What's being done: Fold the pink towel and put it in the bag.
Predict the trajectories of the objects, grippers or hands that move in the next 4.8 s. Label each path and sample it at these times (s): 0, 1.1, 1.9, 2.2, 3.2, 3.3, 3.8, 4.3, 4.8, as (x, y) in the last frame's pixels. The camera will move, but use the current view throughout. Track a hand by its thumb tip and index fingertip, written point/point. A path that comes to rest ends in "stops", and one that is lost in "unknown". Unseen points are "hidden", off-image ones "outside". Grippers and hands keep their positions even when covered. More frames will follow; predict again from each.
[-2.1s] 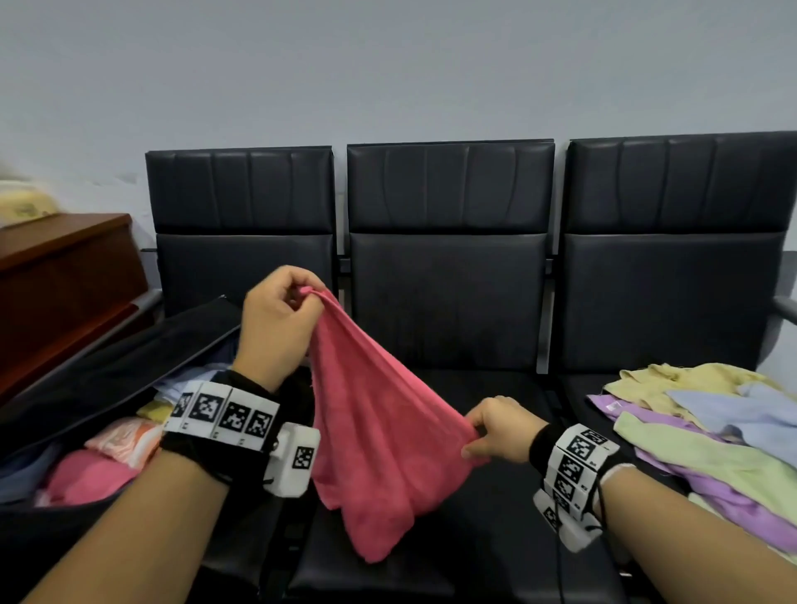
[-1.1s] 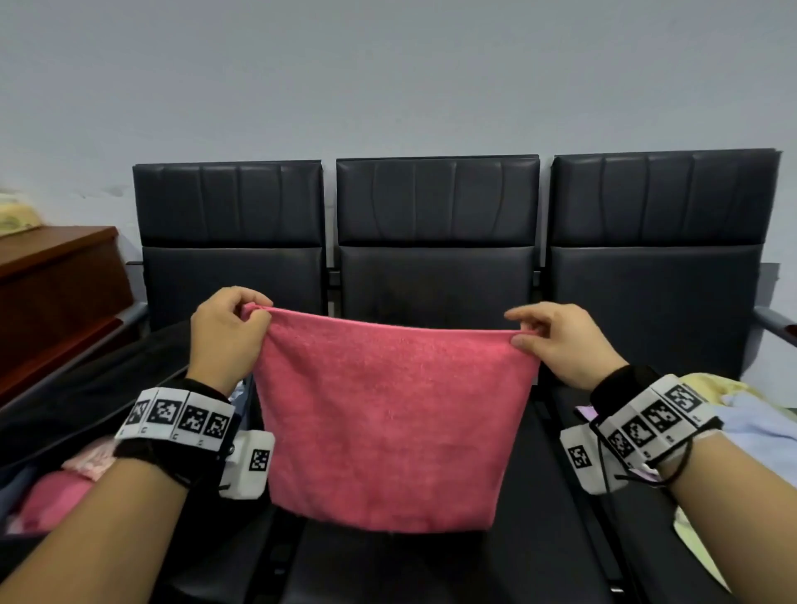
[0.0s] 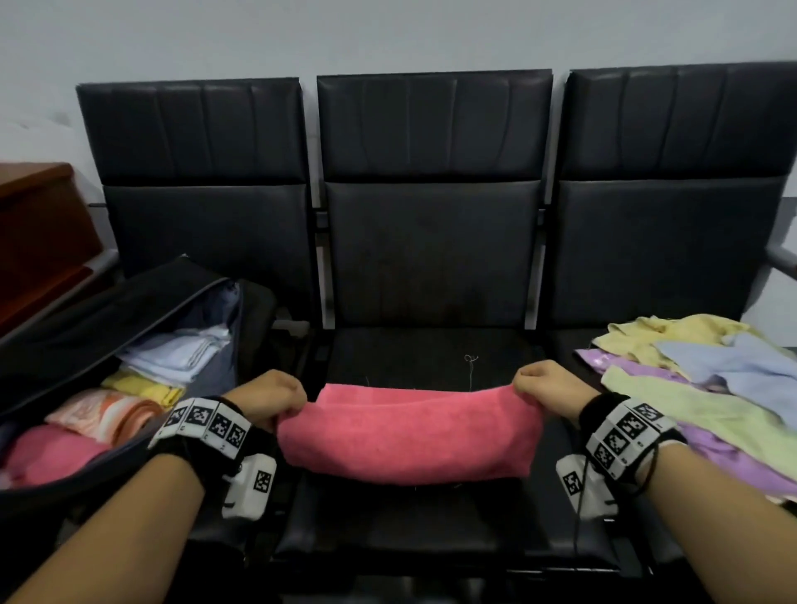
pink towel: (411, 436) (413, 419) (344, 426) (361, 424) (364, 406) (363, 406) (366, 399) (371, 407) (300, 380)
left hand: (291, 410)/(299, 412) (324, 427)/(327, 413) (343, 389)/(357, 406) (348, 438)/(347, 408) (360, 457)/(368, 437) (353, 442)/(364, 434) (345, 429)/(342, 424) (345, 413)/(339, 414) (354, 401)/(344, 347)
right hand: (516, 386)/(519, 396) (487, 429)/(498, 427) (365, 388)/(362, 387) (395, 418)/(391, 410) (406, 441)/(388, 431) (404, 439)/(389, 424) (413, 417)/(402, 402) (408, 413)/(420, 412) (339, 376)/(327, 338)

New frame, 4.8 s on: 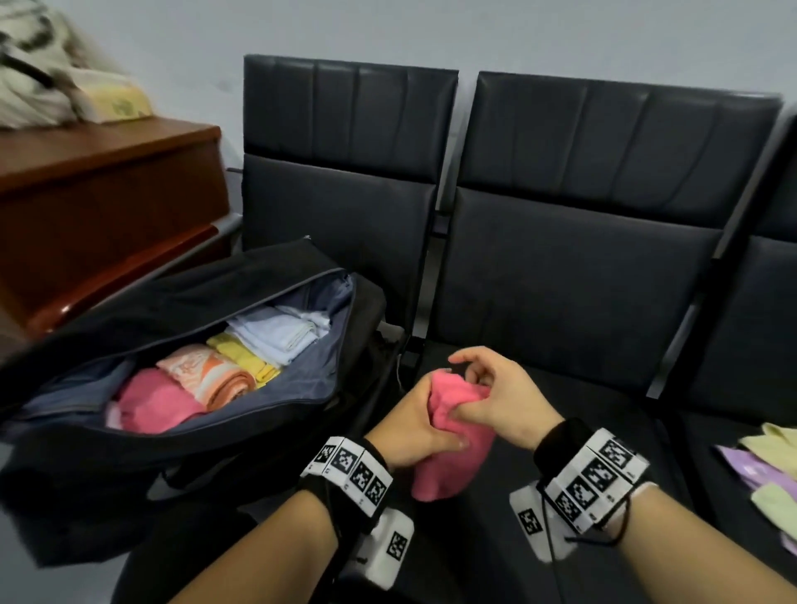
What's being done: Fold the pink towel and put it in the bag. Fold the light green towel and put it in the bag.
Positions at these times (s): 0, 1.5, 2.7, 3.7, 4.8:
pink towel: (453, 438) (220, 359) hidden (230, 367) (230, 367)
light green striped towel: (777, 507) hidden outside (755, 545) (551, 538)
left hand: (462, 446)/(459, 380) (254, 323)/(245, 309) (780, 538)/(790, 523) (634, 407)/(644, 418) (479, 359)/(499, 358)
right hand: (454, 415)/(449, 368) (321, 335)/(315, 323) outside (645, 477)/(651, 402) (554, 474)/(553, 484)

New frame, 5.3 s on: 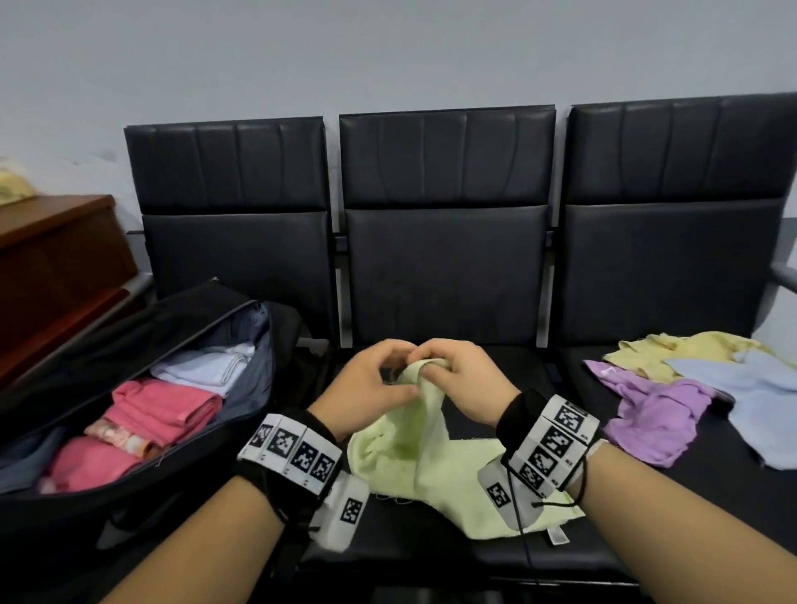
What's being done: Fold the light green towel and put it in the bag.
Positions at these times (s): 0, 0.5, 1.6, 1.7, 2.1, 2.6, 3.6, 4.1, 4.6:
light green striped towel: (430, 458) (418, 455) (415, 427) (424, 437) (430, 470) (424, 445) (395, 437) (402, 446) (402, 427)
left hand: (416, 391)/(419, 354) (402, 371)/(404, 371) (320, 349)/(327, 345) (347, 361)/(363, 344) (419, 376)/(429, 369) (370, 333)/(373, 339) (388, 350)/(401, 339) (404, 352)/(414, 348) (380, 330)/(395, 322)
right hand: (424, 368)/(409, 368) (416, 375)/(411, 383) (438, 344)/(445, 363) (424, 346)/(438, 367) (413, 363)/(411, 378) (483, 396)/(477, 396) (426, 374)/(411, 363) (414, 349)/(424, 357) (415, 392)/(428, 388)

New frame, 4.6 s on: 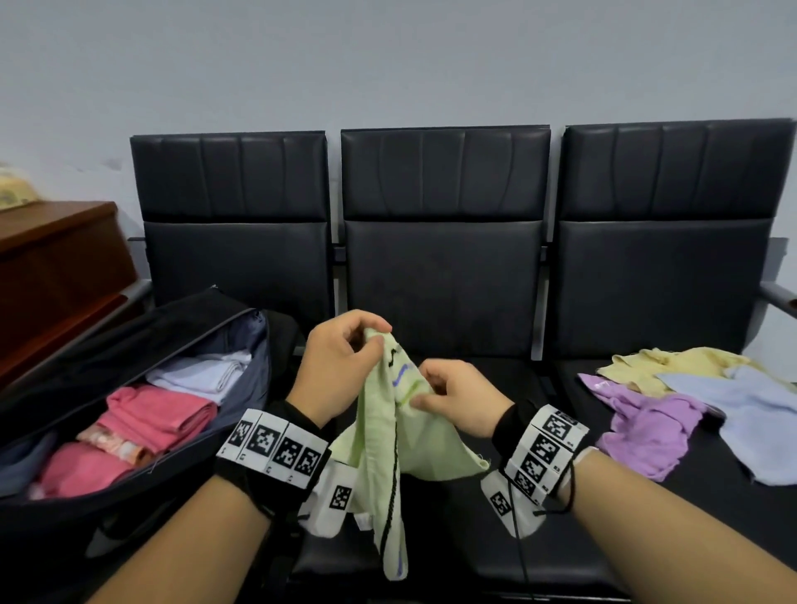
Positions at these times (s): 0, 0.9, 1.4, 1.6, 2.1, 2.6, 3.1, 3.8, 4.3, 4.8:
light green striped towel: (396, 436) (384, 377) (394, 396) (400, 408) (414, 320) (422, 469) (426, 465) (426, 465) (403, 459) (390, 462)
left hand: (377, 339)/(391, 332) (265, 292)/(282, 280) (259, 294)/(275, 286) (277, 314)/(289, 311) (292, 284)/(305, 275) (305, 447)/(324, 444) (329, 421)/(342, 415) (341, 461)/(348, 452) (371, 441)/(375, 447) (362, 471)/(363, 443)
right hand: (410, 401)/(423, 398) (495, 332)/(488, 333) (511, 320)/(498, 308) (512, 313)/(513, 313) (535, 289)/(536, 289) (515, 438)/(517, 437) (508, 422)/(507, 420) (494, 459)/(505, 460) (426, 420)/(420, 409) (415, 454)/(408, 437)

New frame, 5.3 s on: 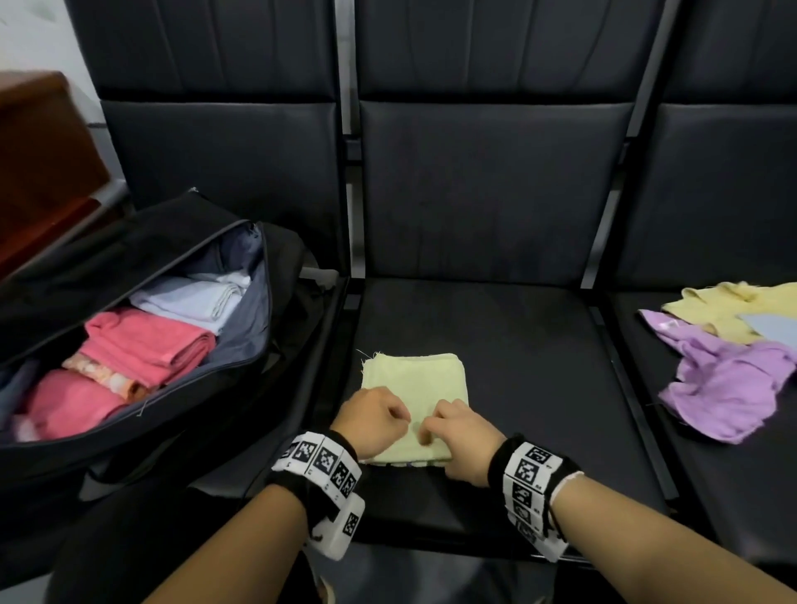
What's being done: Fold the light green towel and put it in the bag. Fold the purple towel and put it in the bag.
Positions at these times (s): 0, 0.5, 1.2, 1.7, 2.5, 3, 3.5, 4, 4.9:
light green striped towel: (413, 401) (414, 392) (423, 404) (429, 415) (359, 368) (167, 359) (115, 381) (90, 379) (90, 379)
left hand: (402, 423)/(410, 423) (392, 415)/(401, 417) (389, 393)/(385, 397) (391, 402)/(380, 404) (354, 371)/(350, 333) (100, 358)/(112, 342) (71, 395)/(49, 369) (128, 345)/(105, 308) (693, 388)/(689, 376)
right hand: (444, 464)/(422, 442) (432, 446)/(419, 413) (453, 387)/(468, 369) (448, 405)/(460, 401) (327, 338)/(326, 281) (149, 371)/(147, 333) (112, 391)/(109, 371) (185, 331)/(175, 312) (774, 383)/(754, 353)

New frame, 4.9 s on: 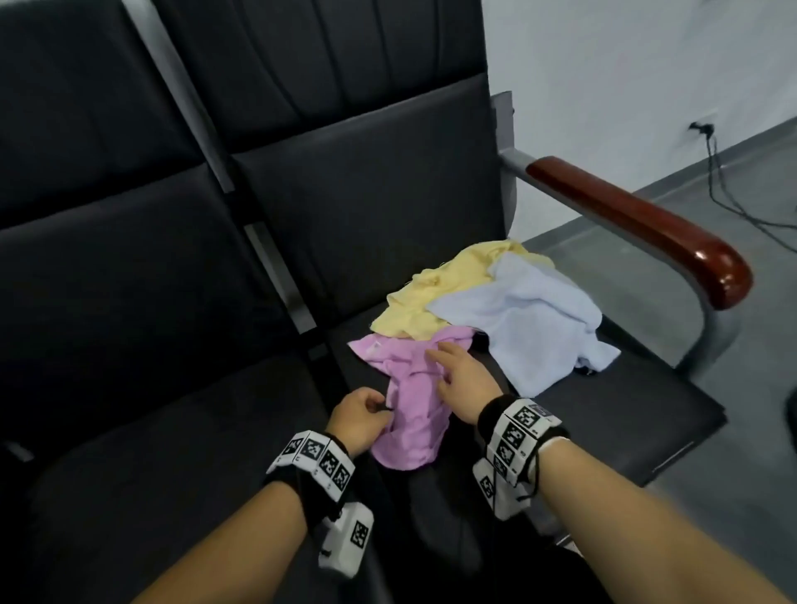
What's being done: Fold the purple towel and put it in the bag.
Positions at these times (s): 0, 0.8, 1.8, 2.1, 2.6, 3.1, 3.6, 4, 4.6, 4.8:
purple towel: (413, 396) (334, 412) outside outside outside outside outside outside outside outside
left hand: (390, 420)/(386, 408) (266, 359)/(276, 365) outside outside outside outside outside outside outside outside
right hand: (443, 382)/(427, 354) (380, 350)/(391, 354) outside outside outside outside outside outside outside outside

